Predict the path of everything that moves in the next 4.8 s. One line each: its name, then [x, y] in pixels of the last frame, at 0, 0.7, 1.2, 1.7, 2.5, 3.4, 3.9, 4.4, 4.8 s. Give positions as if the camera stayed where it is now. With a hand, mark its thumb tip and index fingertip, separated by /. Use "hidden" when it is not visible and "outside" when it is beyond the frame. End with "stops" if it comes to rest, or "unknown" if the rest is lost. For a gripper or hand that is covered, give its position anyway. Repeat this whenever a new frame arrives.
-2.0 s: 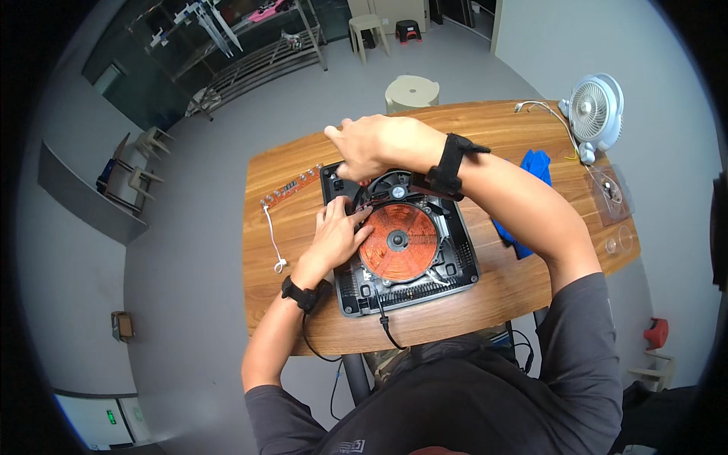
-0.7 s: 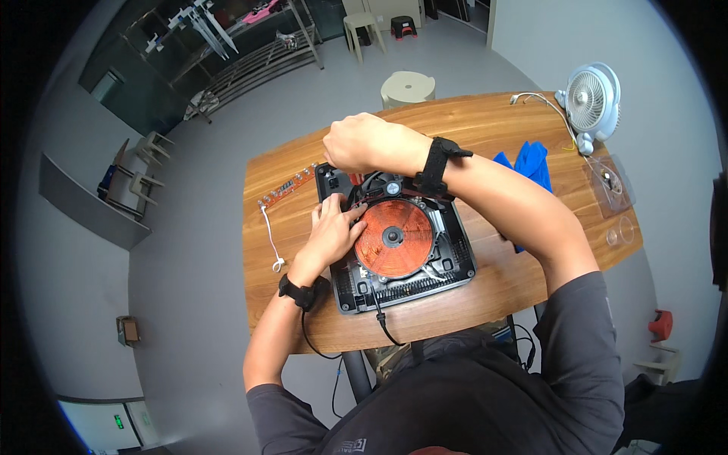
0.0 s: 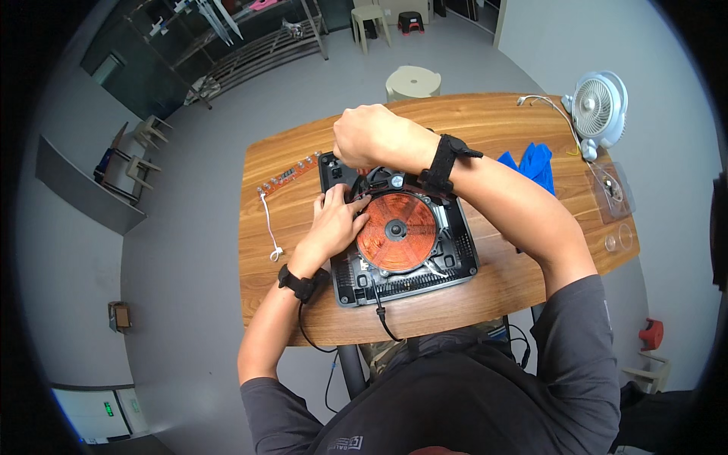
right hand: [341, 149]/[357, 144] [348, 163]/[342, 134] [351, 154]/[340, 137] [360, 161]/[345, 139] [336, 149]/[349, 130] [337, 153]/[353, 134] [337, 151]/[344, 128] [347, 154]/[353, 136] [351, 160]/[353, 142]

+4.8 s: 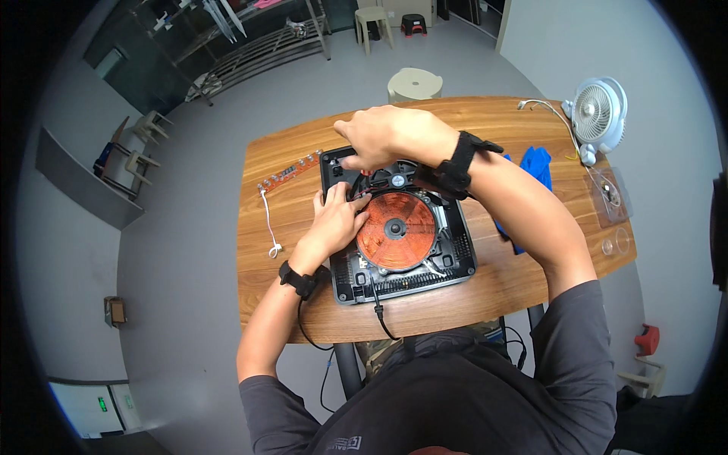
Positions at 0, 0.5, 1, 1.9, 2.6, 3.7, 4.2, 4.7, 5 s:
screwdriver with red and white striped handle: [365, 172] [364, 172] [370, 131] [479, 179] [478, 195] stops
left hand: [366, 216]/[367, 197] [366, 216]/[367, 197] [365, 214]/[366, 198] [320, 216]/[308, 206] [300, 221]/[294, 219] [338, 226]/[331, 243] [296, 195]/[288, 200] [287, 183]/[285, 166] [287, 180]/[286, 170]
right hand: [354, 157]/[357, 140] [360, 165]/[367, 152] [372, 128]/[388, 108] [483, 185]/[498, 183] [472, 211]/[490, 201] [457, 207]/[474, 214] [455, 211]/[471, 221] stops

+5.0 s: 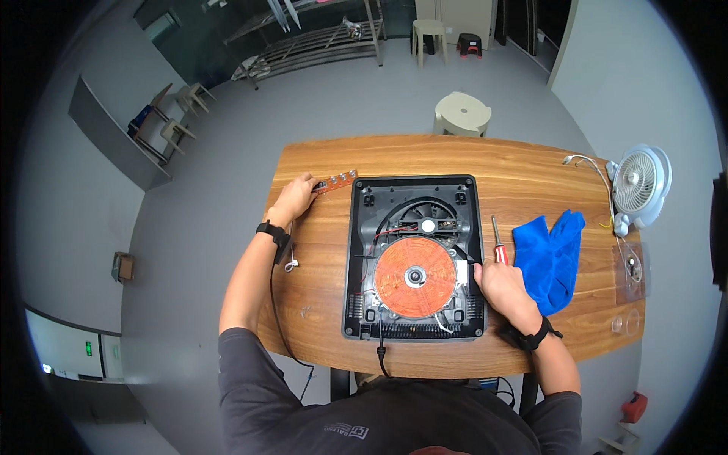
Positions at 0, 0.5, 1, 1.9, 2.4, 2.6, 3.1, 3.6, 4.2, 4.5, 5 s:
long orange circuit board with white cable: [325, 184] [306, 171] [397, 196] [421, 205] [417, 207] [417, 205] [416, 188] stops
left hand: [315, 193]/[316, 182] [297, 184]/[298, 171] [378, 209]/[381, 191] [404, 212]/[407, 196] [369, 216]/[375, 193] [373, 214]/[375, 194] [373, 198]/[372, 183] [372, 198]/[372, 185] [364, 202]/[366, 182] stops
right hand: [476, 267]/[487, 277] [469, 263]/[480, 275] [469, 263]/[479, 273] [470, 267]/[474, 273] [471, 222]/[475, 203] [465, 217]/[464, 198] [464, 200]/[462, 179] stops

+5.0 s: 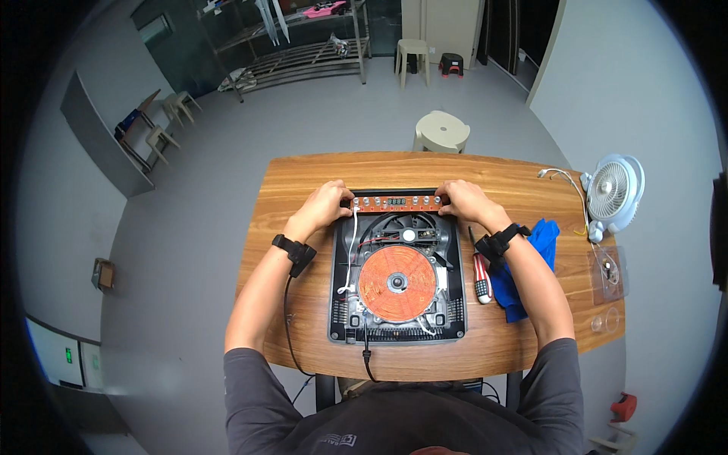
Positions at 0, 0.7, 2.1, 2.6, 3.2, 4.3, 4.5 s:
left hand: [348, 214]/[350, 198] [344, 215]/[350, 204] [354, 283]/[350, 281] stops

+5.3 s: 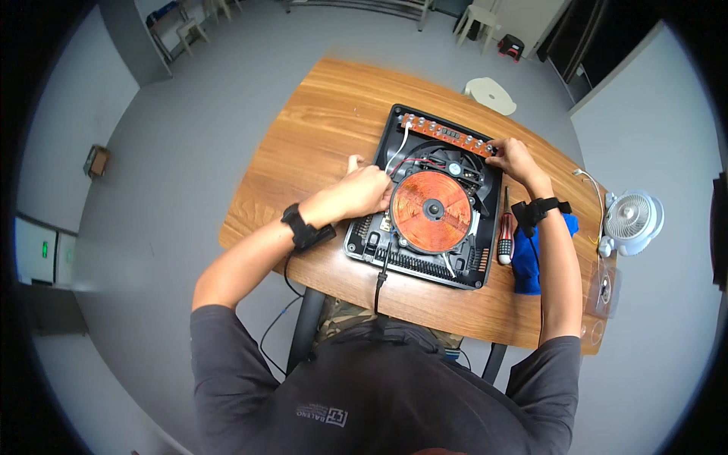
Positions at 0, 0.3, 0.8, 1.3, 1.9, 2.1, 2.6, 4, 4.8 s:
screwdriver with red and white striped handle: [505, 233] [505, 233] [505, 233] [505, 233] [505, 233] [505, 233] [507, 223] [493, 216] [503, 214]
left hand: [383, 201]/[377, 201] [383, 196]/[377, 194] [352, 154]/[350, 153] [334, 140]/[333, 137] [350, 115]/[352, 113] [350, 112]/[353, 112] [354, 111]/[352, 114] [428, 170]/[428, 167] [433, 180]/[433, 176]
right hand: [489, 162]/[490, 145] [485, 163]/[486, 146] [484, 163]/[485, 145] [487, 164]/[489, 145] [503, 201]/[517, 197] [497, 217]/[514, 213] [493, 230]/[502, 237] [481, 224]/[484, 210] [490, 225]/[496, 205]

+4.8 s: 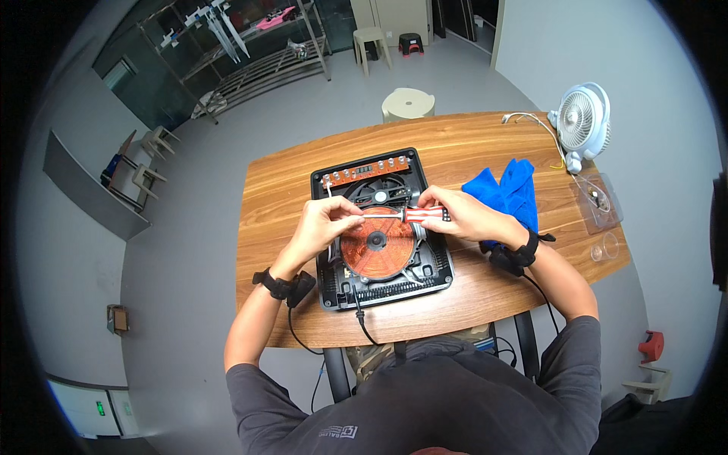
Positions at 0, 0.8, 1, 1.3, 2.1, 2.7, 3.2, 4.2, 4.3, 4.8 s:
screwdriver with red and white striped handle: [417, 214] [421, 210] [433, 194] [448, 140] [414, 134] [407, 137] [401, 139] stops
left hand: [360, 219]/[359, 215] [365, 227]/[367, 205] [357, 214]/[355, 192] [364, 200]/[361, 177] [368, 196]/[365, 177] [367, 197]/[364, 178] stops
right hand: [425, 226]/[424, 205] [433, 221]/[431, 205] [444, 202]/[444, 187] [457, 147]/[457, 133] [424, 143]/[424, 130] [417, 149]/[418, 133] [406, 144]/[410, 130] [403, 138]/[412, 132] [402, 139]/[410, 132] [390, 126]/[400, 122]

